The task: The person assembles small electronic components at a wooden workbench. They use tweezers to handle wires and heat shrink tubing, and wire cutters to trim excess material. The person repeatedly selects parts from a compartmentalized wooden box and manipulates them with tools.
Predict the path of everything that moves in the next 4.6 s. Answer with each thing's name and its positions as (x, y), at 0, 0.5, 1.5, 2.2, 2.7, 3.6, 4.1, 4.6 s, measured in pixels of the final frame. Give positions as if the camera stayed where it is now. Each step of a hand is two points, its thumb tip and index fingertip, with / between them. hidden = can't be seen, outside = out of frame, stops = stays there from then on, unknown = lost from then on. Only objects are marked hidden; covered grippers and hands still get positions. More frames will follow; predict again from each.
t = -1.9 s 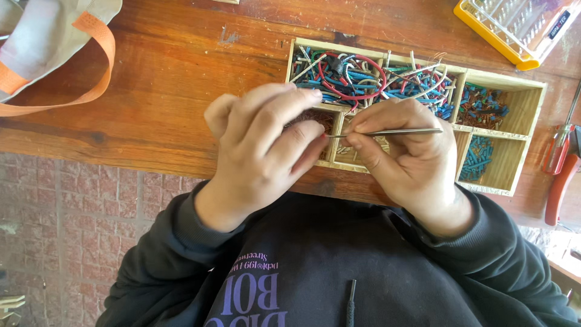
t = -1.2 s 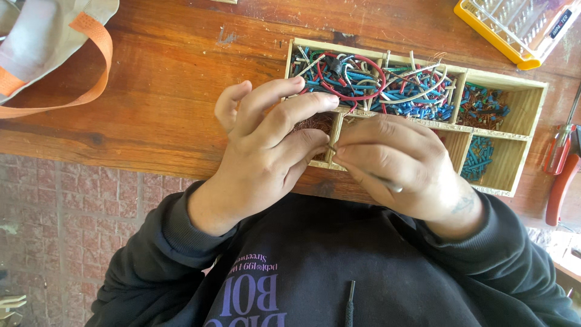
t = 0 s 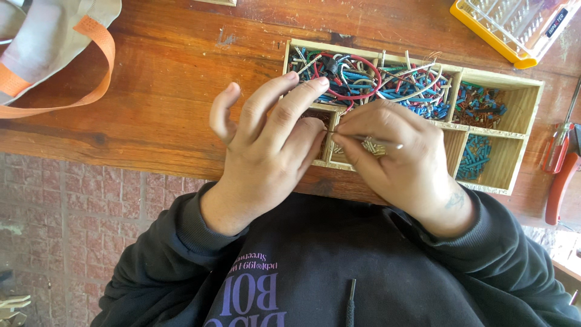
metal tweezers: (368, 139) (363, 135) (364, 137) (359, 136) (358, 135) (358, 135) (356, 135) (348, 149)
left hand: (318, 113)/(311, 130) (311, 127)/(307, 124) (297, 121)/(311, 120) (298, 121)/(312, 118) (300, 122)/(312, 118) (301, 121)/(310, 116) (299, 119)/(309, 115) (274, 109)/(288, 112)
right hand: (335, 131)/(343, 129) (337, 132)/(345, 130) (332, 138)/(347, 135) (327, 138)/(343, 133) (330, 133)/(342, 133) (327, 133)/(341, 132) (327, 132)/(342, 137) (316, 140)/(334, 141)

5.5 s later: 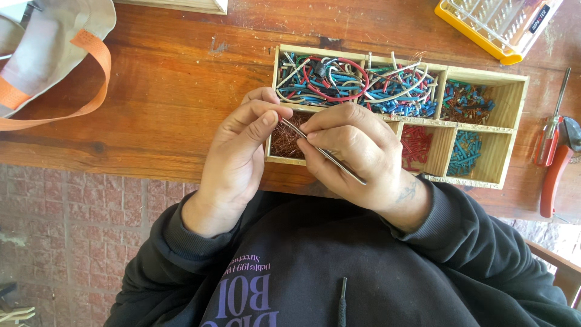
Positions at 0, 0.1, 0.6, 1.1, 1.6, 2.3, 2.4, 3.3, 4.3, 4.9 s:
metal tweezers: (323, 152) (323, 151) (405, 166) (461, 200) (458, 205) (455, 214) (440, 212) (393, 208) (344, 175) (338, 172)
left hand: (272, 117)/(285, 115) (273, 118)/(286, 114) (269, 124)/(286, 112) (375, 163)/(381, 153) (404, 174)/(406, 164) (311, 123)/(314, 114) (251, 111)/(253, 108) (260, 139)/(258, 141) (278, 166)/(285, 166) (290, 161)/(284, 159)
right hand: (298, 139)/(312, 139) (299, 138)/(313, 138) (363, 152)/(383, 157) (441, 180)/(454, 187) (439, 188)/(448, 195) (434, 191)/(447, 198) (418, 189)/(429, 195) (365, 199)/(375, 194) (288, 174)/(294, 155) (296, 154)/(301, 157)

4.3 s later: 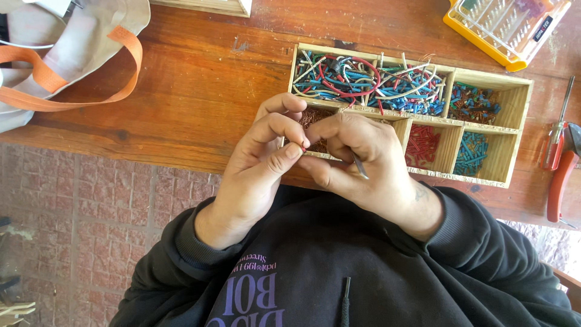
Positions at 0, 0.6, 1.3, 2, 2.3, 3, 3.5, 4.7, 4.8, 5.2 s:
metal tweezers: (356, 161) (349, 160) (344, 165) (349, 158) (348, 158) (344, 158) (344, 156) (341, 152) (337, 154) (336, 158)
short red wire piece: (303, 147) (306, 143) (307, 141) (309, 140) (309, 137) (310, 130) hidden (305, 127) (306, 128) hidden
left hand: (296, 146)/(302, 148) (306, 146)/(300, 144) (305, 144)/(301, 144) (307, 142)/(314, 133) (310, 139)/(311, 135) (307, 128)/(307, 121) (308, 132)/(310, 129) stops
right hand: (303, 158)/(309, 141) (310, 142)/(316, 144) (310, 142)/(321, 152) (314, 141)/(325, 148) (311, 139)/(325, 145) (315, 131)/(327, 139) (312, 135)/(324, 140) (307, 130)/(314, 124) (308, 131)/(315, 133) (310, 132)/(322, 142)

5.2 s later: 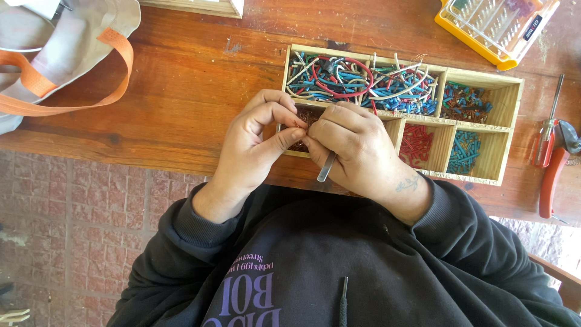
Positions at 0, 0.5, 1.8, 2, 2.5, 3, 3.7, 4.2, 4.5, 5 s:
metal tweezers: (330, 159) (331, 162) (328, 158) (330, 156) (372, 145) (342, 142) (356, 156) (364, 167) stops
short red wire piece: hidden hidden (275, 113) (276, 115) (276, 120) (288, 130) (296, 141) (308, 147) (309, 147) (307, 141)
thin copper wire strands: hidden hidden (284, 119) (286, 120) (286, 125) (298, 136) hidden hidden hidden hidden
left hand: (303, 130)/(302, 128) (303, 131)/(300, 129) (279, 115)/(278, 115) (280, 118)/(281, 117) (281, 123)/(286, 119) (296, 134)/(301, 130) (302, 148)/(301, 143) (304, 146)/(306, 144) (304, 144)/(308, 143) (302, 139)/(305, 138)
right hand: (304, 133)/(316, 142) (304, 135)/(317, 144) (300, 134)/(307, 133) (305, 128)/(308, 129) (329, 138)/(304, 121) (307, 141)/(304, 139) (307, 147)/(316, 161) (313, 147)/(328, 163) stops

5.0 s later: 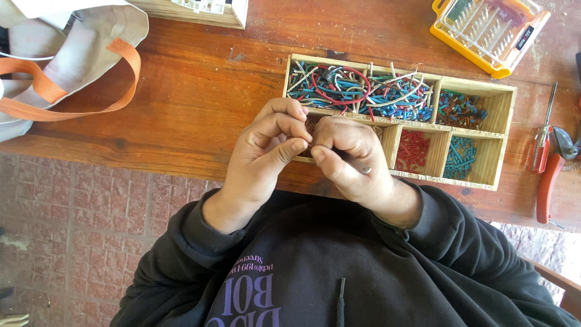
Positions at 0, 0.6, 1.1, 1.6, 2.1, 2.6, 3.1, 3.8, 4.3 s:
metal tweezers: (365, 169) (332, 163) (324, 154) (391, 160) (385, 158) (393, 190) (394, 190) (403, 190) (451, 211)
short red wire piece: (308, 145) hidden hidden hidden (301, 158) (318, 172) (322, 170) (332, 174) (382, 189)
left hand: (302, 143)/(306, 142) (278, 118)/(282, 116) (269, 118)/(282, 121) (280, 124)/(288, 123) (299, 152)/(301, 151) (310, 169)/(319, 169) (313, 169)/(319, 170) (325, 173)/(326, 172) (373, 186)/(374, 185)
right hand: (314, 149)/(326, 166) (312, 141)/(327, 153) (309, 136)/(322, 140) (358, 145)/(337, 135) (363, 165)/(357, 155) (370, 191)/(375, 178) (370, 188)/(374, 178) (379, 190)/(384, 177) (422, 207)/(426, 190)

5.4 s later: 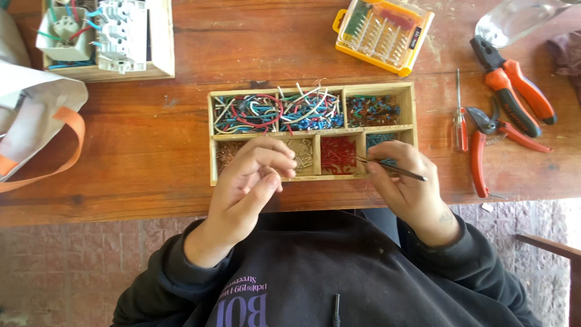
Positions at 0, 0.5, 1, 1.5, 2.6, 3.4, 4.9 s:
metal tweezers: (392, 169) (408, 155) (427, 114) (403, 113) (422, 151) (416, 152) (270, 150)
left hand: (276, 175)/(295, 165) (234, 172)/(253, 165) (268, 171)/(263, 185) (248, 148)/(248, 145) (254, 141)/(254, 137) (249, 142)/(252, 139) (230, 159)/(226, 151)
right hand: (370, 161)/(373, 149) (388, 149)/(387, 143) (417, 113)/(421, 105) (384, 106)/(384, 102) (404, 144)/(407, 143) (403, 148)/(402, 149) (254, 153)/(255, 148)

